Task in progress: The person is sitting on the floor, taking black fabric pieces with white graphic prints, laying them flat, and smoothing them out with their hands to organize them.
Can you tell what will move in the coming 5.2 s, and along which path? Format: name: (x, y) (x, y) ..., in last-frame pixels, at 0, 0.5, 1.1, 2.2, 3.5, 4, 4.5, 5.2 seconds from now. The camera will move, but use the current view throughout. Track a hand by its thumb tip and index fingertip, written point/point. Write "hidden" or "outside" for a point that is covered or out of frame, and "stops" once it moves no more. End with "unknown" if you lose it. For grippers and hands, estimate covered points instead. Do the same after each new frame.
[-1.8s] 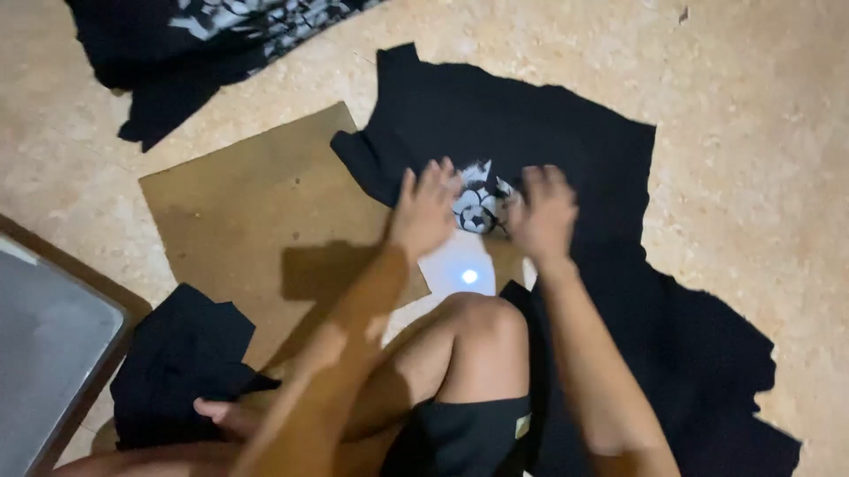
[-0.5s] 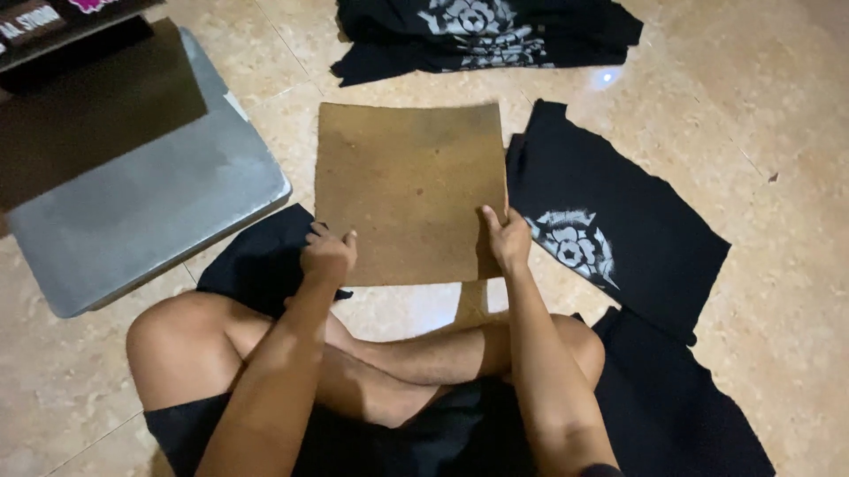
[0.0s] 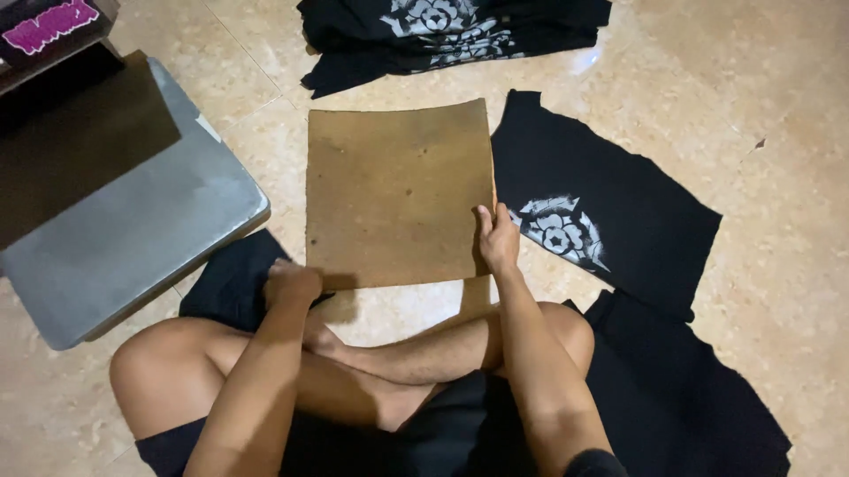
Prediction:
brown square board: (399, 196) (409, 196) (413, 224) stops
black fabric with full white emblem and scribble logo: (643, 404) (643, 404) (644, 469) (744, 460) hidden (450, 87) (447, 187) (441, 11)
left hand: (304, 270)/(285, 272) (477, 243)/(465, 227) (600, 459)/(626, 431) (745, 339)/(759, 333) unknown
right hand: (480, 207)/(489, 217) (533, 214)/(538, 199) outside outside unknown

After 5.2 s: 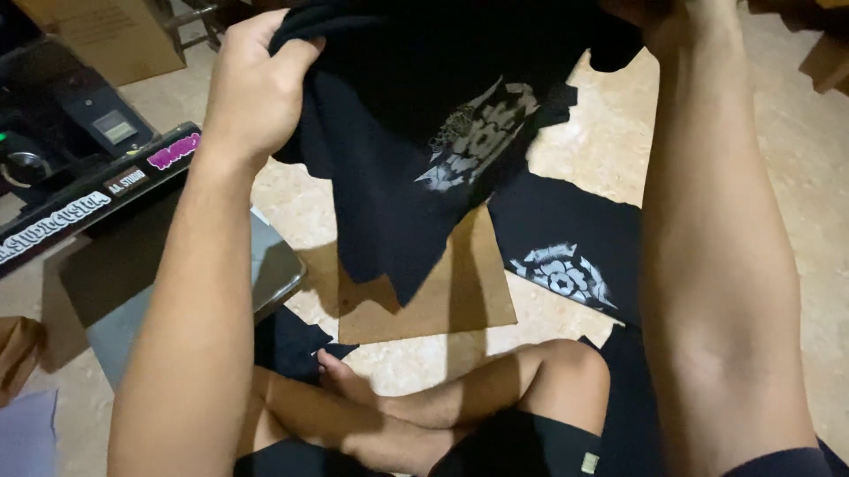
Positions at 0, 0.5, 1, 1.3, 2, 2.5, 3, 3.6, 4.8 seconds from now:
black fabric with full white emblem and scribble logo: (431, 113) (446, 153) (432, 108) (449, 136) (452, 243) (428, 236) (421, 234) (421, 249) (431, 254)
left hand: (314, 42)/(309, 60) (295, 52)/(299, 68) (246, 32)/(246, 6) (242, 89)/(241, 79) (290, 127)/(285, 124) (325, 167)/(319, 165) (360, 182)/(339, 158) (439, 320)/(432, 284) (352, 308)/(331, 321)
right hand: outside (657, 6)/(639, 17) (671, 27)/(647, 6) (704, 92)/(694, 97) (595, 93)/(598, 100) (495, 131)/(502, 124) (460, 168)/(460, 142) (454, 369)/(444, 350) (531, 279)/(541, 278)

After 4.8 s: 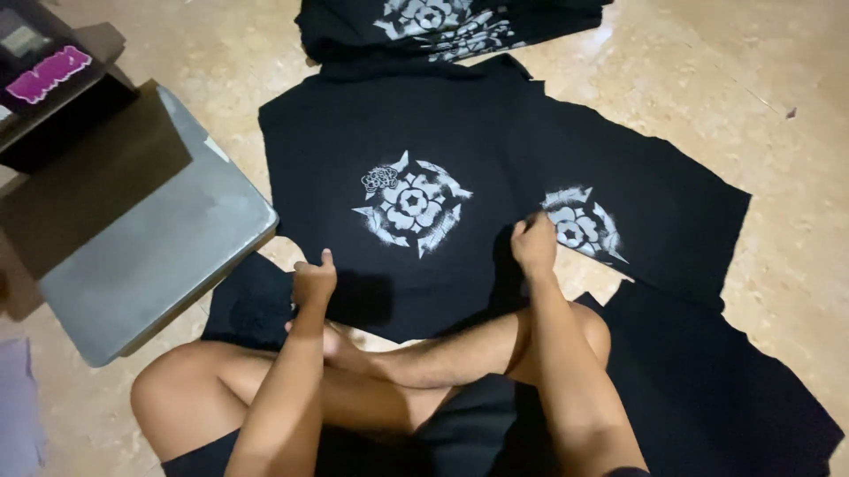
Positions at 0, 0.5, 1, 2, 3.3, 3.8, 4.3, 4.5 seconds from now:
black fabric with full white emblem and scribble logo: (411, 196) (406, 200) (402, 186) (401, 200) (399, 188) (394, 177) (391, 177) (389, 171)
left hand: (326, 254)/(306, 266) (318, 282)/(316, 253) (306, 254)/(298, 263) (371, 293)/(391, 264) (401, 132)/(379, 123) (382, 93)/(356, 106) (375, 81)/(348, 85) (376, 116)/(354, 92)
right hand: (521, 226)/(533, 225) (491, 224)/(505, 232) (503, 194)/(492, 210) (495, 225)/(511, 242) (455, 99)/(474, 104) (468, 85)/(468, 93) (463, 73)/(474, 87) (456, 96)/(469, 75)

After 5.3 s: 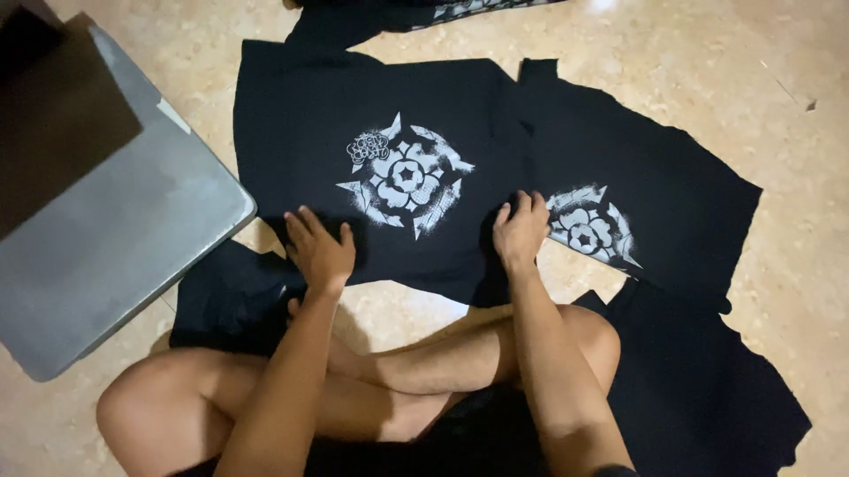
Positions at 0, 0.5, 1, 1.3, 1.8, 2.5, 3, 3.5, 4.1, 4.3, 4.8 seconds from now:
black fabric with full white emblem and scribble logo: (401, 172) (390, 174) (385, 154) (390, 166) (400, 177) (398, 172) (399, 173) (400, 159) (397, 171) stops
left hand: (344, 228)/(301, 209) (376, 245)/(363, 240) (387, 218)/(405, 207) (405, 243)/(409, 235) (421, 247)/(420, 263) (360, 137)/(338, 112) (361, 96)/(338, 67) (304, 65)/(285, 71) (275, 77)/(254, 81) (264, 85)/(257, 68) (364, 145)/(344, 116)
right hand: (508, 203)/(519, 194) (489, 199)/(506, 208) (501, 157)/(501, 175) (492, 181)/(498, 198) (505, 208)/(529, 212) (497, 106)/(507, 96) (430, 103)/(451, 64) (484, 62)/(496, 59) (504, 78)/(523, 73) (508, 91)/(521, 81) (442, 151)/(456, 123)

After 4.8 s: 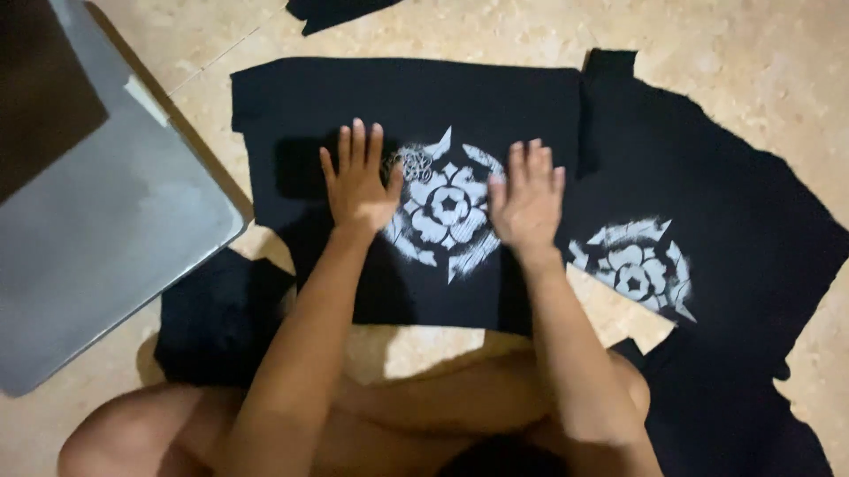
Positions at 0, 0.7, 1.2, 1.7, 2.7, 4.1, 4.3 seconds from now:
left hand: (399, 162)/(376, 122) (444, 257)/(441, 213) (455, 301)/(448, 234) (445, 280)/(443, 236) (439, 263)/(435, 222) stops
right hand: (497, 178)/(518, 142) (469, 239)/(490, 202) (446, 280)/(478, 213) (451, 271)/(468, 226) (446, 278)/(466, 232) (604, 262)/(639, 234) (599, 264)/(626, 234)

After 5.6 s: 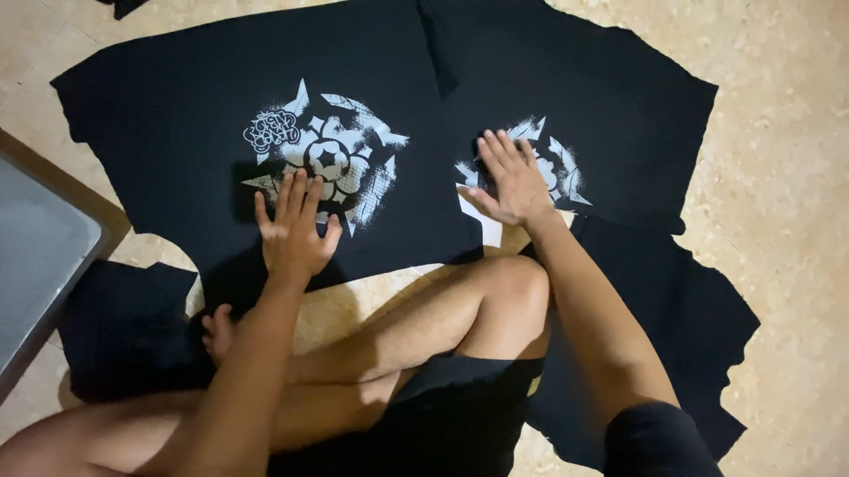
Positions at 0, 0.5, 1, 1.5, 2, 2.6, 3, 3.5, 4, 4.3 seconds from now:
left hand: (333, 217)/(318, 179) (334, 219)/(319, 180) (337, 220)/(321, 180) (360, 189)/(338, 148) (359, 191)/(337, 147) (358, 190)/(337, 148) (358, 189)/(337, 147) (359, 190)/(341, 150) (418, 221)/(401, 176) (377, 178)/(352, 138)
right hand: (467, 187)/(481, 139) (485, 157)/(514, 119) (464, 201)/(466, 162) (497, 182)/(530, 144) (500, 187)/(534, 144) (490, 206)/(502, 169) (489, 209)/(505, 164) (492, 201)/(514, 156) (468, 178)/(480, 137) (485, 182)/(506, 140)

